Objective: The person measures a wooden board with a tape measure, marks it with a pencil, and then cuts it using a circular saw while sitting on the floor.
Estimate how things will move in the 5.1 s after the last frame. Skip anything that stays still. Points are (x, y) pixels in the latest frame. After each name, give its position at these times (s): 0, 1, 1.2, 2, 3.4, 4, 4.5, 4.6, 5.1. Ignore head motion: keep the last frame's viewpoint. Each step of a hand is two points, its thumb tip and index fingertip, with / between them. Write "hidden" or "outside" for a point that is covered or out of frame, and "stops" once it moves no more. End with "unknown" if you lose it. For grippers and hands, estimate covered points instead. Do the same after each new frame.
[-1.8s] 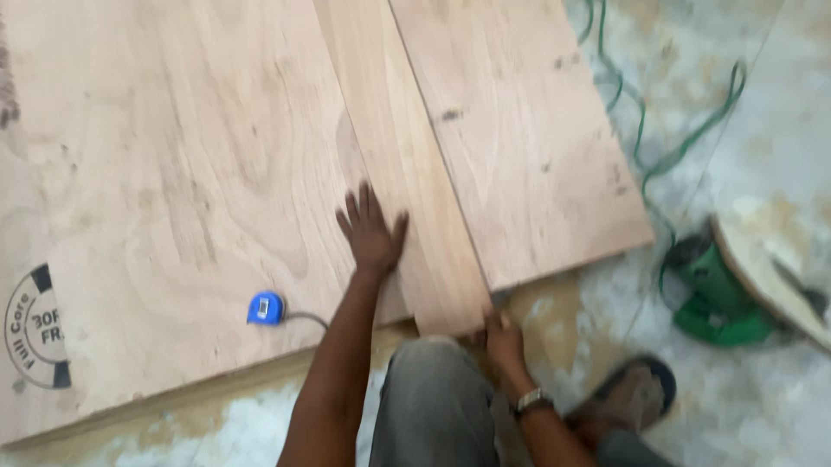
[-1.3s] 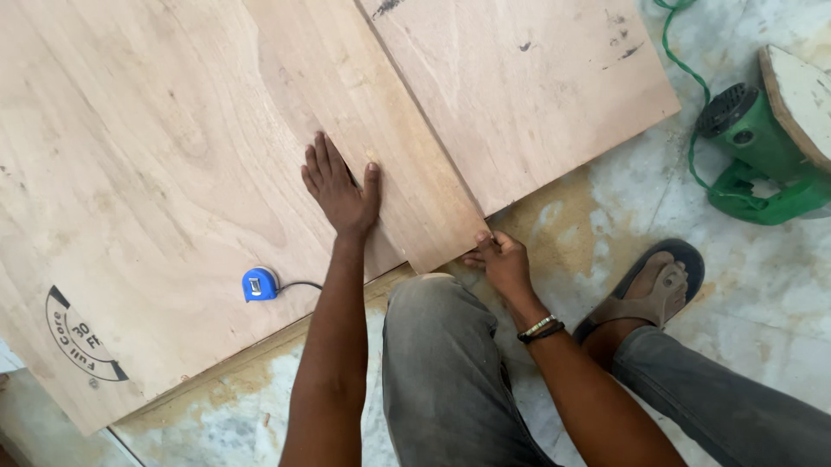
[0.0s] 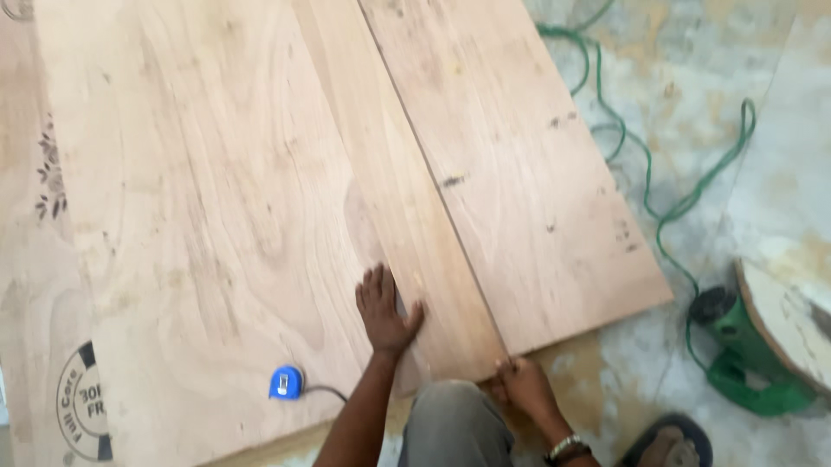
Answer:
long narrow plywood strip: (396, 184) (398, 194) (403, 198) (399, 200) (406, 214) (404, 216) (408, 221) stops
left hand: (418, 302)/(386, 269) (398, 280)/(354, 255) (328, 206)/(272, 216) (404, 213)/(358, 195) (428, 298)/(383, 271) (430, 303)/(382, 276) (429, 303)/(382, 275) stops

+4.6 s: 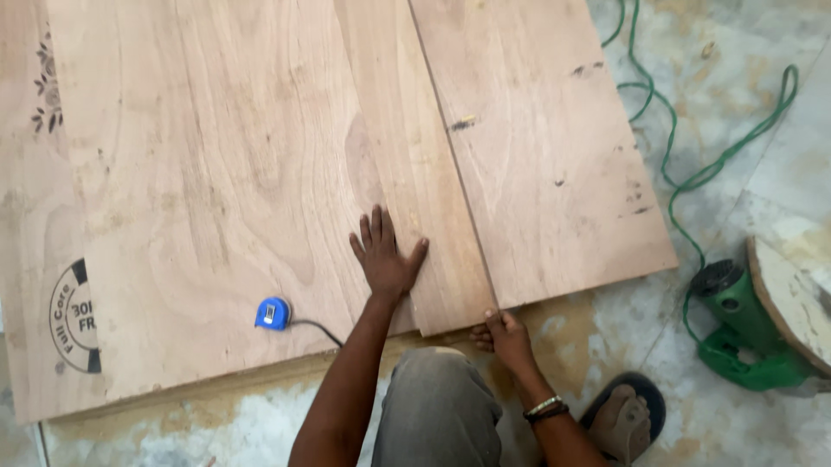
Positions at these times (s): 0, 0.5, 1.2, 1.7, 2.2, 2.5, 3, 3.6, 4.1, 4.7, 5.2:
green circular saw with wooden base: (766, 319) (766, 319) (766, 319) (766, 319) (766, 319) (766, 319) (766, 319) (766, 319) (766, 319) (813, 312) (810, 221)
long narrow plywood strip: (417, 162) (417, 165) (417, 163) (424, 184) (438, 213) (436, 212) (434, 200) (419, 136) (435, 176) stops
left hand: (426, 243)/(380, 210) (424, 242)/(382, 209) (427, 247)/(384, 213) (425, 245)/(384, 211) (426, 249)/(385, 211) (427, 250)/(386, 212) (431, 250)/(385, 209) (432, 244)/(387, 206) (429, 204)/(379, 203) stops
right hand: (489, 312)/(482, 323) (488, 309)/(480, 318) (490, 311)/(483, 322) (489, 307)/(482, 318) (491, 307)/(482, 320) (492, 308)/(485, 323) (493, 305)/(489, 323) (485, 308)/(485, 325) (742, 361)/(715, 335) (817, 358)/(800, 342) outside

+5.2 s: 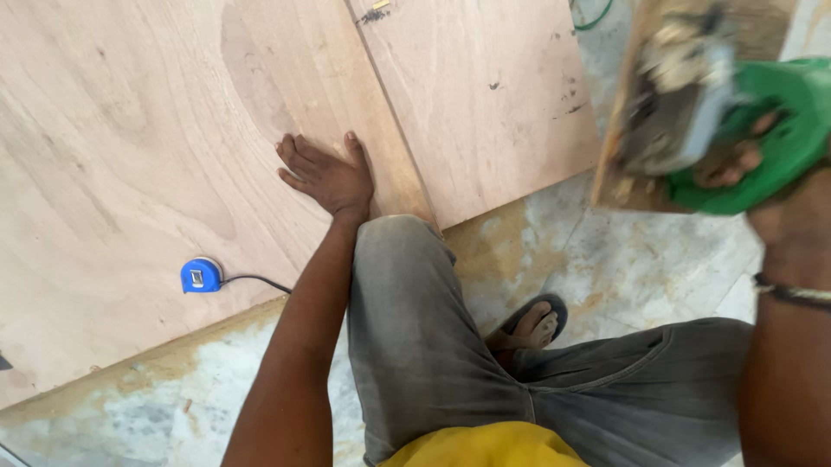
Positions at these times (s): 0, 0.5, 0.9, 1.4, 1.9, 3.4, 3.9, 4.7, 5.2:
green circular saw with wooden base: (721, 114) (531, 248) (513, 250) (505, 229) (493, 198) (463, 110) (463, 105) (436, 36) (433, 42)
left hand: (351, 133)/(293, 137) (352, 135)/(296, 136) (350, 136)/(295, 138) (351, 136)/(292, 139) (351, 138)/(290, 140) (298, 30)/(243, 37) (303, 28)/(243, 30) (308, 40)/(245, 34) outside
right hand: (823, 129)/(770, 135) (564, 287)/(540, 290) (552, 291)/(519, 300) (542, 272)/(511, 282) (526, 237)/(500, 252) (489, 130)/(469, 165) (485, 129)/(465, 159) (462, 42)/(443, 84) (459, 42)/(439, 80)

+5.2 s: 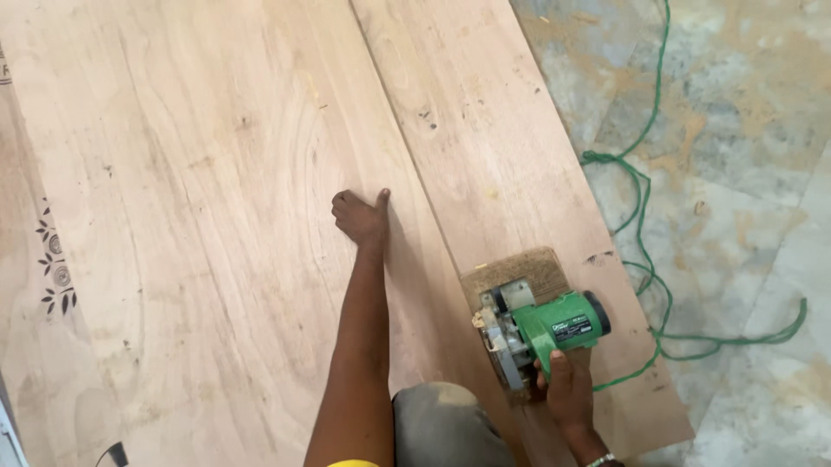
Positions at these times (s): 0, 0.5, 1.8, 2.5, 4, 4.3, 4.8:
green circular saw with wooden base: (532, 327) (523, 299) (520, 290) (510, 266) (477, 183) (469, 157) (459, 124)
left hand: (386, 193)/(349, 196) (387, 188)/(345, 185) (384, 167)/(332, 162) (373, 162)/(332, 162) (375, 164)/(334, 160) (375, 166)/(334, 164) (374, 167)/(336, 169)
right hand: (558, 350)/(540, 366) (545, 320)/(528, 341) (544, 312)/(527, 335) (532, 287)/(515, 308) (494, 196)/(482, 223) (483, 171)/(471, 200) (466, 143)/(463, 181)

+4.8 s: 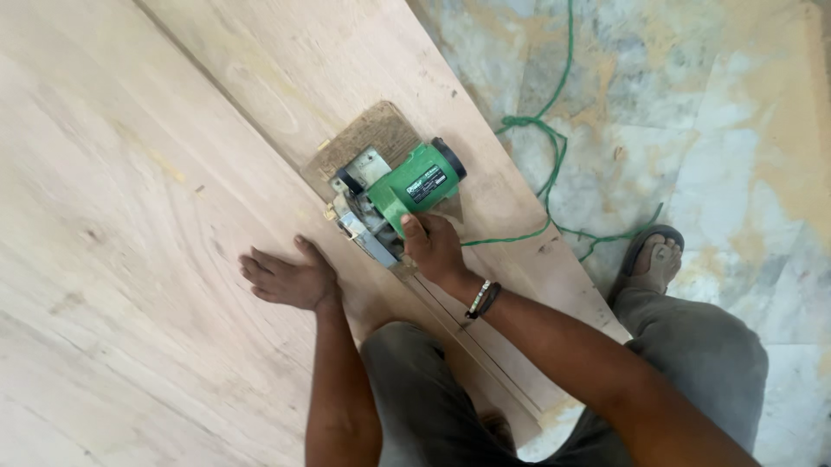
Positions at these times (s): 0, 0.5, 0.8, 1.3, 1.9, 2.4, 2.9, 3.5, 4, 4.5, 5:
green circular saw with wooden base: (387, 188) (341, 156) (317, 132) (308, 88) (259, 34) outside outside outside outside outside outside
left hand: (297, 237)/(252, 253) (297, 233)/(245, 249) (299, 238)/(247, 253) (244, 186)/(191, 204) (143, 92)/(104, 125) (149, 99)/(106, 127) (151, 101)/(111, 129) (140, 91)/(107, 124) (143, 94)/(100, 121) (134, 89)/(85, 120) (35, 6)/outside
right hand: (408, 219)/(413, 246) (367, 161)/(370, 190) (334, 127)/(342, 163) (315, 107)/(322, 142) (272, 56)/(285, 100) (234, 9)/(252, 60) outside/(209, 10) outside outside outside outside

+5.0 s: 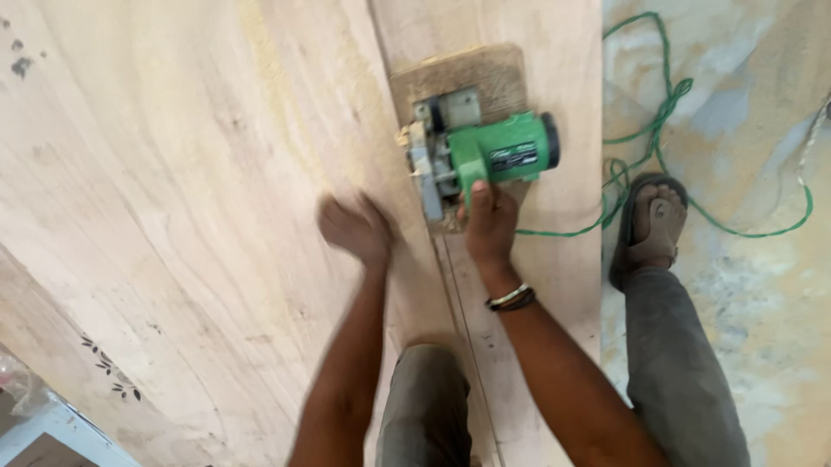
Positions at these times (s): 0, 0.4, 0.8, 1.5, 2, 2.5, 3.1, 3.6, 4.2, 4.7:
green circular saw with wooden base: (474, 145) (479, 128) (469, 92) (453, 31) outside outside outside outside outside outside
left hand: (363, 195)/(328, 198) (315, 55)/(283, 72) (313, 58)/(283, 78) (314, 61)/(282, 75) (313, 58)/(280, 74) (314, 54)/(280, 71) (315, 52)/(281, 69) (327, 67)/(283, 76) (288, 6)/(266, 27) outside
right hand: (482, 183)/(466, 202) (478, 177)/(461, 195) (467, 141)/(452, 165) (458, 78)/(440, 110) (447, 18)/(429, 60) outside/(423, 31) outside outside outside outside

